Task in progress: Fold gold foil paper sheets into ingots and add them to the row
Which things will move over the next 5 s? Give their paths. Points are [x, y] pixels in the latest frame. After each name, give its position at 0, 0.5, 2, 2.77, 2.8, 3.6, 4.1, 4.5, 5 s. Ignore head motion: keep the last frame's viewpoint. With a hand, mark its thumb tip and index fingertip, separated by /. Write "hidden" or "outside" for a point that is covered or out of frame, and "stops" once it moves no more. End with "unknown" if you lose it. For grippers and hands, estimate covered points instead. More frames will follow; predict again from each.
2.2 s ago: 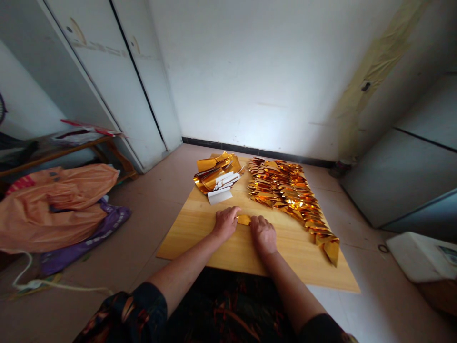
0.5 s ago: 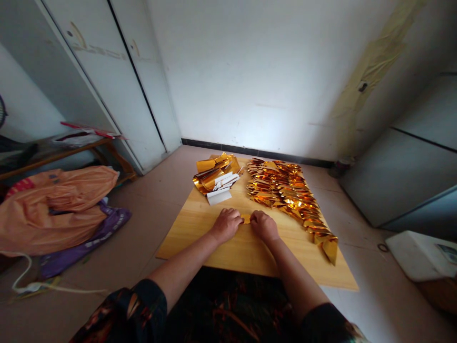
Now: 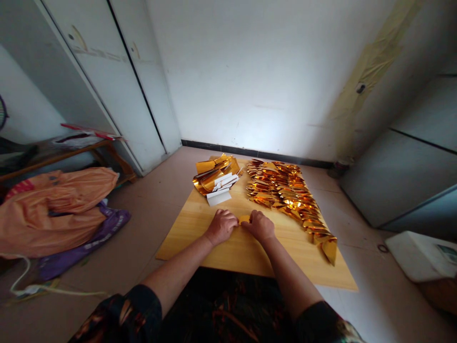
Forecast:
left hand: [234, 224]/[238, 228] [233, 225]/[238, 228] [232, 221]/[236, 222] [230, 221]/[232, 221] [230, 221]/[232, 221] [231, 221]/[232, 222] [232, 221]/[235, 219] [237, 225]/[239, 218] [237, 220]/[240, 218]
right hand: [245, 222]/[251, 219] [248, 223]/[251, 220] [243, 220]/[241, 220] [243, 220]/[242, 220] [243, 220]/[242, 220] [241, 218]/[242, 217] [247, 220]/[243, 220] [252, 222]/[248, 223] [249, 219]/[249, 223]

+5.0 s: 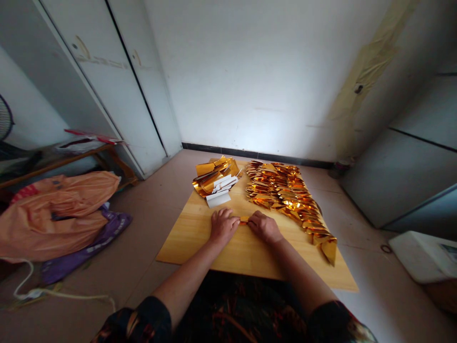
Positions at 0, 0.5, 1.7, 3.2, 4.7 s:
left hand: [237, 221]/[240, 220] [240, 217]/[234, 204] [240, 219]/[234, 204] [238, 225]/[243, 214] [242, 219]/[239, 208]

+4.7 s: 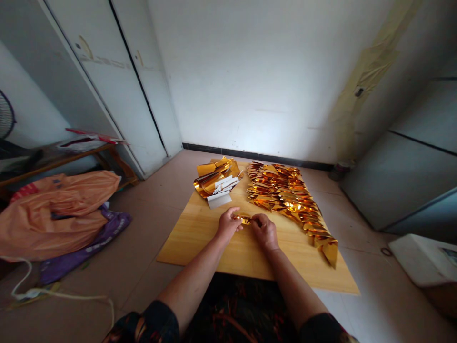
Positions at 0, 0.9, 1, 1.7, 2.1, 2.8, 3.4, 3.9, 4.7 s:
gold foil paper ingot: [244, 219] [247, 219] [248, 219] [249, 211] [292, 189] [293, 177] [295, 177] [295, 175] hidden
left hand: [243, 220]/[240, 208] [245, 218]/[242, 209] [245, 218]/[242, 208] [244, 219]/[240, 207] [234, 226]/[237, 216] [233, 232]/[237, 228] stops
right hand: [254, 221]/[252, 221] [253, 221]/[253, 219] [254, 221]/[254, 220] [262, 215]/[261, 216] [296, 194]/[294, 194] [295, 180]/[293, 181] [297, 179]/[295, 179] [297, 178]/[296, 177] [285, 180]/[284, 181]

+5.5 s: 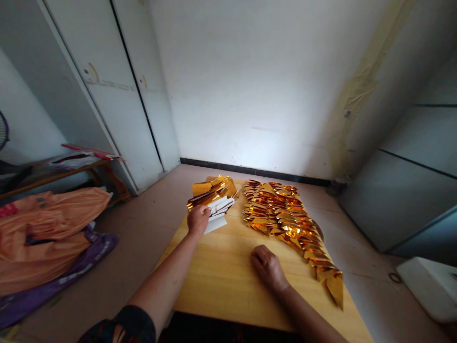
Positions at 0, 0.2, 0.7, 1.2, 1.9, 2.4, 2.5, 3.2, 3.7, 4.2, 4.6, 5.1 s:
gold foil sheet with white back: [205, 201] [205, 202] [199, 202] [243, 235] [242, 265] [238, 274] [237, 274] [234, 259] [237, 258] stops
left hand: [208, 208]/[210, 212] [209, 208]/[207, 214] [195, 201]/[196, 206] [237, 245]/[241, 245] [234, 239]/[235, 230] [232, 249]/[241, 236] [232, 251]/[240, 244] [218, 263]/[229, 262] [222, 268]/[227, 272] [229, 264]/[236, 258] [243, 283]/[245, 260] [243, 286]/[245, 260]
right hand: [254, 255]/[253, 261] [254, 255]/[253, 261] [254, 256]/[253, 261] [254, 259]/[250, 244] [246, 283]/[236, 270] [248, 296]/[238, 286] [248, 292]/[240, 288] [248, 253]/[247, 256] [248, 253]/[251, 255] [244, 253]/[251, 255] [251, 253]/[251, 255] [252, 255]/[251, 255]

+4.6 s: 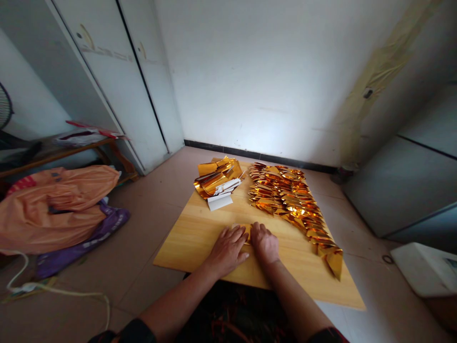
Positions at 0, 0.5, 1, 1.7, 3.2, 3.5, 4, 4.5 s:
left hand: [247, 255]/[249, 236] [247, 257]/[249, 236] [246, 257]/[250, 236] [246, 254]/[251, 240] [232, 237]/[245, 238] [231, 237]/[245, 237] [233, 242]/[243, 237] [237, 230]/[241, 232]
right hand: [255, 230]/[255, 232] [255, 232]/[255, 232] [256, 231]/[256, 228] [258, 241]/[256, 243] [257, 249]/[253, 242] [254, 251]/[248, 246] [253, 248]/[249, 243] [255, 233]/[251, 235]

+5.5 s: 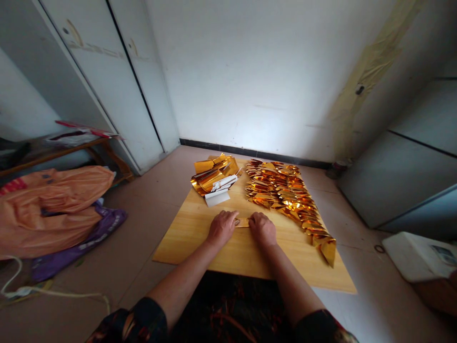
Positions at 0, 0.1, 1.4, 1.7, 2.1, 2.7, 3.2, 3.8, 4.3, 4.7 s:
left hand: [233, 220]/[239, 213] [233, 220]/[239, 213] [236, 227]/[238, 227] [236, 231]/[238, 230] [234, 231]/[239, 229] [227, 233]/[236, 231] [224, 232]/[236, 230] [224, 233]/[238, 224] [225, 236]/[237, 233] [231, 234]/[238, 228]
right hand: [251, 219]/[251, 221] [251, 219]/[251, 221] [247, 222]/[247, 225] [249, 223]/[247, 225] [244, 225]/[247, 223] [254, 222]/[249, 222] [257, 222]/[250, 220] [254, 225]/[252, 224] [257, 232]/[252, 232] [254, 231]/[251, 230]

